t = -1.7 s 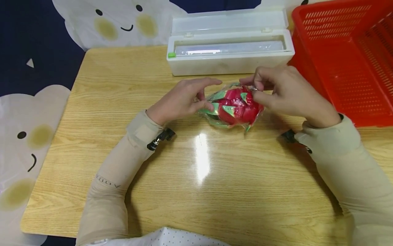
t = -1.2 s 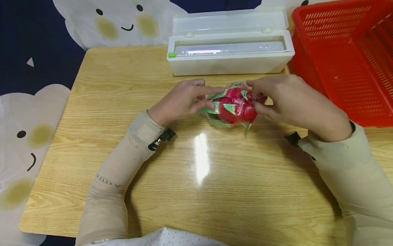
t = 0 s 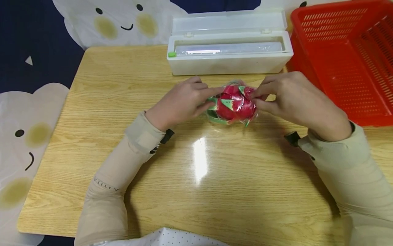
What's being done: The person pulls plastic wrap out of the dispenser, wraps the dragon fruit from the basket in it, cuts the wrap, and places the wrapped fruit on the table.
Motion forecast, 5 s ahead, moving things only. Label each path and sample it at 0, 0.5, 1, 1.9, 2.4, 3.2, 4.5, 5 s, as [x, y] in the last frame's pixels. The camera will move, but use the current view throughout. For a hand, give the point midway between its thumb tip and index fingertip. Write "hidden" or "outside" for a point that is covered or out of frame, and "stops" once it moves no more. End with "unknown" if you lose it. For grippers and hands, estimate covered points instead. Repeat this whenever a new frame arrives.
right hand: [254, 103] [253, 96] [250, 97] [241, 88] [236, 99] [235, 104] [236, 103] [234, 96]

